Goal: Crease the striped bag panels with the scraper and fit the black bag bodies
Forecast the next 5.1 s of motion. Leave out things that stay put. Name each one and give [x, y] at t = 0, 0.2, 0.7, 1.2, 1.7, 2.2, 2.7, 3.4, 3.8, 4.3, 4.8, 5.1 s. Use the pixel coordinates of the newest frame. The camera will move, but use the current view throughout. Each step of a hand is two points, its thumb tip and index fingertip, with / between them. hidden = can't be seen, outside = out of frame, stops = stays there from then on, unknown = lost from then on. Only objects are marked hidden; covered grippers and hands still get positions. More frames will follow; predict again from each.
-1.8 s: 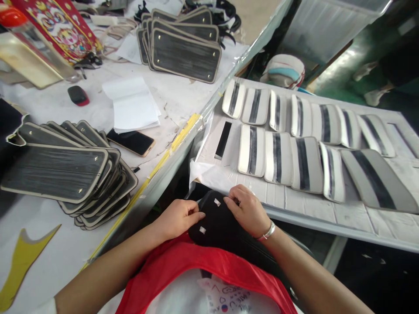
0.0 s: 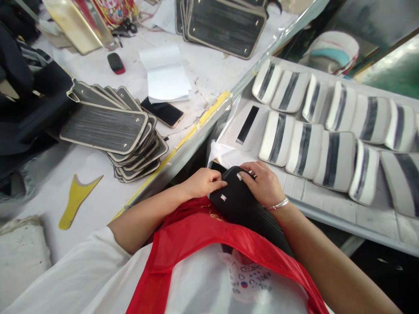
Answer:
black bag body with studded base: [252, 212] [256, 210] [257, 212] [260, 222] [262, 227] [275, 227] [272, 225] [280, 224] [270, 223] [279, 231] [274, 235] [277, 235]
left hand: [228, 184]/[215, 189] [228, 184]/[216, 189] [228, 183]/[218, 189] [214, 174]/[209, 188] [215, 200]/[205, 206] [215, 199]/[219, 189] [294, 240]/[301, 217] [242, 186]/[235, 173] [233, 185]/[230, 171] [300, 242]/[313, 223] [289, 279]/[308, 264] [275, 266]/[291, 255]
right hand: [242, 173]/[239, 169] [243, 172]/[240, 169] [241, 174]/[235, 168] [230, 182]/[226, 178] [229, 183]/[226, 177] [228, 209]/[227, 203] [343, 280]/[349, 274] [337, 268]/[334, 281] [332, 267]/[336, 285] [335, 271]/[329, 277] [326, 303]/[314, 307] [325, 307]/[312, 306]

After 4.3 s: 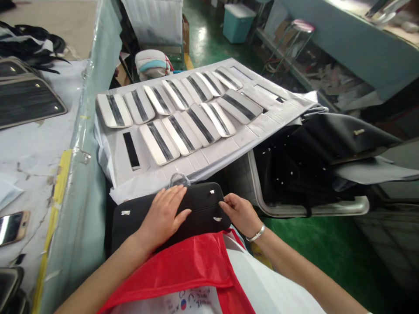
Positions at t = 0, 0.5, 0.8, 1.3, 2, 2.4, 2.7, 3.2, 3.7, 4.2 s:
left hand: [187, 211]/[186, 189] [207, 240]/[208, 215] [193, 243]/[196, 222] [165, 250]/[173, 229] [134, 234]/[126, 213] [144, 222]/[134, 197] [177, 204]/[179, 187] [165, 202]/[166, 190] [160, 208]/[158, 191] [161, 209]/[161, 193]
right hand: [221, 201]/[224, 207] [230, 227]/[234, 235] [228, 232]/[231, 237] [228, 226]/[228, 231] [220, 208]/[220, 209] [217, 205]/[221, 203] [213, 203]/[216, 205] [212, 199]/[221, 206] [210, 202]/[223, 207] [221, 198]/[229, 207]

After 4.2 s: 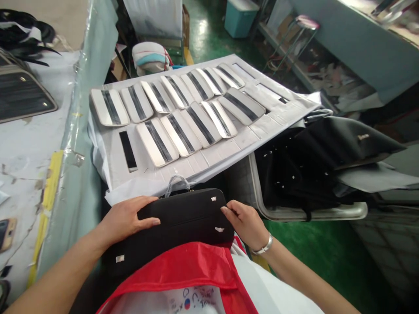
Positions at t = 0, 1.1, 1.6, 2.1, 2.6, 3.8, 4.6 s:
black bag body with studded base: [170, 231] [167, 231] [169, 230] [178, 227] [172, 227] [180, 220] [180, 223]
left hand: [159, 219]/[159, 200] [111, 243]/[115, 215] [105, 238]/[111, 216] [106, 238]/[113, 219] [186, 201]/[189, 188] [217, 190]/[213, 194] [219, 191]/[213, 195]
right hand: [223, 208]/[232, 219] [207, 223]/[218, 229] unknown

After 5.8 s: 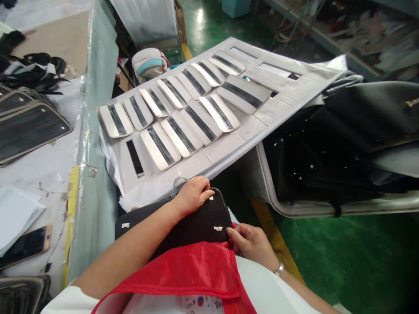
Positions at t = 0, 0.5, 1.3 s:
black bag body with studded base: [174, 223] [171, 235] [169, 236]
left hand: [213, 191]/[208, 193] [213, 201]/[216, 196] [224, 244]/[214, 207]
right hand: [227, 228]/[233, 243] [225, 231]/[238, 244] [224, 228]/[225, 205]

